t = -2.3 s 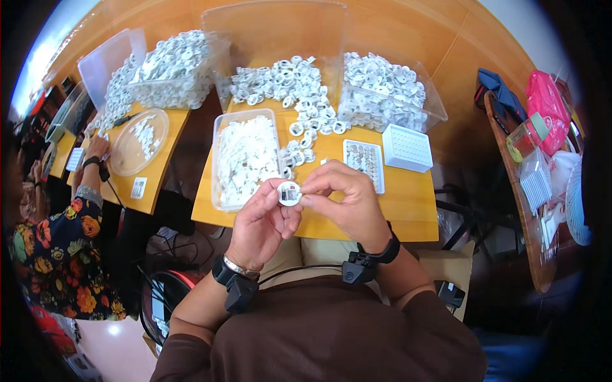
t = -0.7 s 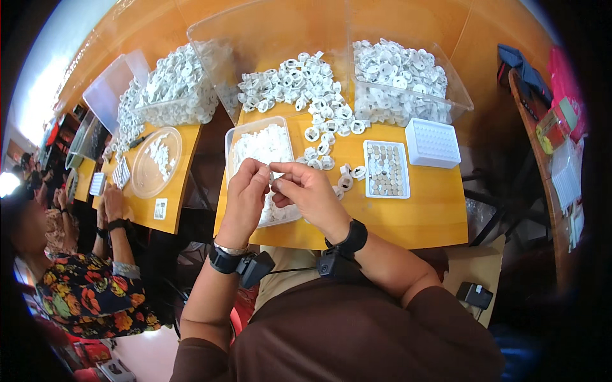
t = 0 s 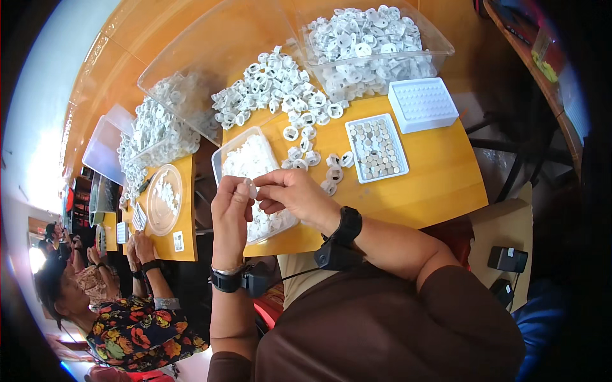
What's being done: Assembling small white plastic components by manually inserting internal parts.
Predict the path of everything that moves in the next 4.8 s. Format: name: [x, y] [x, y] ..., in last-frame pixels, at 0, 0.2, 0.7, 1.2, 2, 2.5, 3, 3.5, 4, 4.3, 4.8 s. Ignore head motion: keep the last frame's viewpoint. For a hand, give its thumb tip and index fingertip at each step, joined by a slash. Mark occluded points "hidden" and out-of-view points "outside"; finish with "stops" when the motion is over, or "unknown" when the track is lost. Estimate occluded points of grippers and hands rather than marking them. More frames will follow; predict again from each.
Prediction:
round white plastic housing: [251, 189] [248, 195] [256, 206] [255, 206] [255, 202] [237, 196] [256, 198] [257, 198] [252, 202] stops
silver button cell batteries: hidden hidden [258, 207] [258, 205] [257, 203] [239, 197] [258, 198] [258, 199] [255, 203] hidden hidden
left hand: [244, 185]/[250, 190] [231, 190]/[248, 190] [236, 204]/[254, 201] [243, 205]/[256, 201] [237, 203]/[255, 197] [222, 199]/[242, 177] [238, 200]/[258, 176] [237, 202]/[253, 181] [236, 207]/[247, 195] [243, 208]/[250, 198] [248, 205]/[258, 196]
right hand: [261, 188]/[254, 186] [265, 179]/[261, 179] [262, 193]/[266, 191] [264, 208]/[264, 202] [264, 192]/[263, 189] [262, 205]/[258, 199] [265, 206]/[263, 199] [267, 204]/[270, 199] [268, 198]/[267, 195] [269, 202]/[263, 198] [266, 203]/[263, 201]

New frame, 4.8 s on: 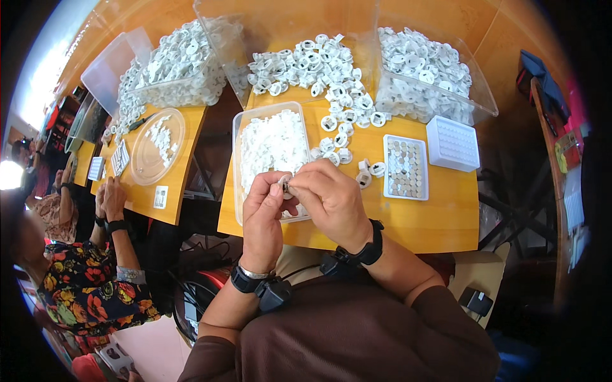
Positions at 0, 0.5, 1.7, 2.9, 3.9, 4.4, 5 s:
round white plastic housing: [286, 186] [295, 191] [248, 185] [229, 186] [285, 195] stops
silver button cell batteries: hidden hidden [250, 187] [232, 188] [286, 197] [287, 198] [289, 201]
left hand: [276, 184]/[288, 178] [283, 189]/[294, 185] [231, 185]/[247, 180] [212, 185]/[228, 179] [268, 189]/[284, 186] stops
right hand: [298, 188]/[296, 185] [301, 186]/[303, 177] [354, 153]/[350, 146] [284, 183]/[285, 178] [293, 174]/[286, 176] [294, 185]/[287, 185] [305, 180]/[300, 175]

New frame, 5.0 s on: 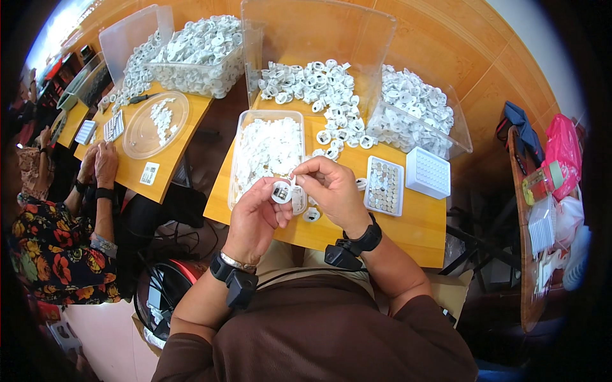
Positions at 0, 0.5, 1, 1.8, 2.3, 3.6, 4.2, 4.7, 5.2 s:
round white plastic housing: [281, 192] [281, 194] [288, 202] [285, 197] [289, 200] [298, 194] [309, 195] [313, 199] [298, 203]
small white plastic cover: [293, 181] hidden hidden [287, 195] [290, 198] [299, 193] hidden hidden hidden
left hand: [266, 182]/[283, 182] [264, 185]/[291, 181] [274, 193]/[296, 193] [274, 191]/[282, 190] [278, 191]/[287, 193] [294, 201]/[299, 180] [292, 210]/[302, 184] [294, 215]/[307, 186] [299, 209]/[305, 192]
right hand: [299, 179]/[295, 174] [299, 184]/[296, 178] [299, 188]/[295, 193] [297, 196]/[301, 193] [298, 199]/[303, 196] [306, 195]/[305, 187] [307, 202]/[310, 194] [313, 207]/[314, 196] [313, 209]/[310, 201]

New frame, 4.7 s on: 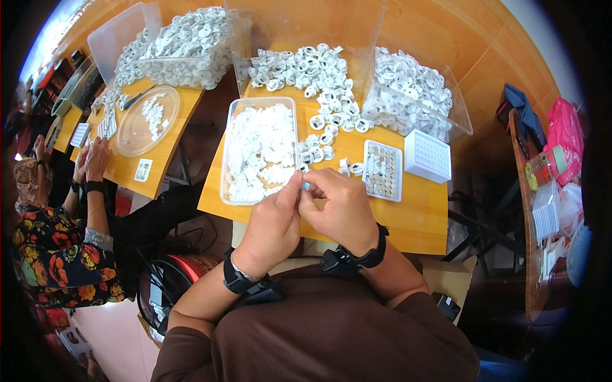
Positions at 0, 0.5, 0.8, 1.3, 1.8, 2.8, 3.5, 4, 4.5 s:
round white plastic housing: [306, 186] [290, 191] [286, 197] [408, 84] hidden hidden hidden hidden hidden
silver button cell batteries: hidden hidden hidden hidden hidden hidden hidden [374, 160] [313, 196]
left hand: [288, 203]/[300, 172] [292, 197]/[298, 179] [280, 199]/[292, 191] [282, 204]/[284, 164] [289, 202]/[292, 167] [300, 189]/[312, 181] [292, 186]/[306, 185] [292, 186]/[307, 185] [298, 191]/[313, 188]
right hand: [306, 194]/[307, 183] [306, 196]/[302, 188] [298, 202]/[297, 194] [416, 100]/[416, 89] [338, 116]/[333, 114] [318, 192]/[314, 193] [376, 161]/[377, 160] [377, 162]/[377, 162] [321, 198]/[324, 192]

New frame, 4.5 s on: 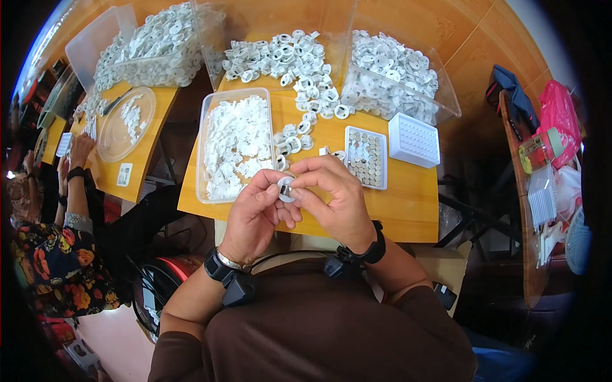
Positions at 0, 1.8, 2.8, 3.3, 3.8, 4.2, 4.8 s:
round white plastic housing: [286, 189] [286, 193] [287, 196] [278, 191] [237, 175] [198, 168] [208, 171]
silver button cell batteries: [289, 190] [288, 194] [288, 197] [254, 187] [223, 178] [200, 171] [209, 173]
left hand: [273, 185]/[289, 181] [274, 190]/[286, 186] [277, 195]/[287, 189] [269, 190]/[279, 188] [228, 176]/[242, 172] [182, 170]/[195, 163] [196, 171]/[205, 166]
right hand: [298, 191]/[301, 185] [298, 191]/[301, 187] [293, 197]/[298, 194] [284, 189]/[287, 183] [272, 160]/[270, 158] [246, 172]/[245, 163] [244, 152]/[249, 155]

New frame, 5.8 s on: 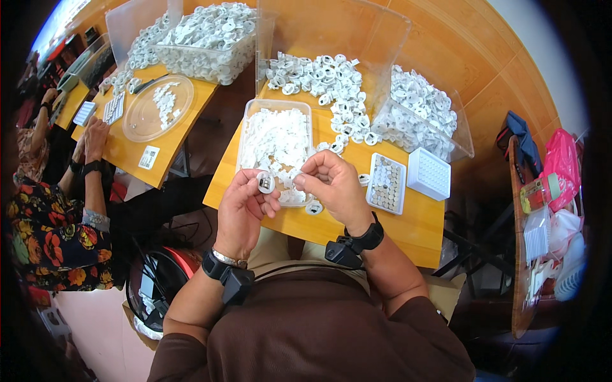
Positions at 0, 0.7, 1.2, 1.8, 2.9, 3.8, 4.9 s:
round white plastic housing: [266, 182] [275, 183] [278, 188] [287, 190] [297, 193] [310, 191] [291, 204]
small white plastic cover: [293, 180] [284, 181] [296, 184] [289, 190] [298, 193] hidden hidden
silver button cell batteries: [267, 184] [276, 185] [280, 190] hidden hidden hidden hidden
left hand: [251, 176]/[263, 176] [259, 178]/[271, 176] [260, 183]/[278, 179] [275, 188]/[289, 185] [295, 209]/[301, 180] [296, 217]/[304, 179] [286, 208]/[296, 199]
right hand: [299, 180]/[301, 173] [291, 186]/[285, 176] [303, 186]/[298, 178] [298, 190]/[302, 187] [305, 193]/[308, 188] [310, 197]/[313, 187] [307, 208]/[306, 204]

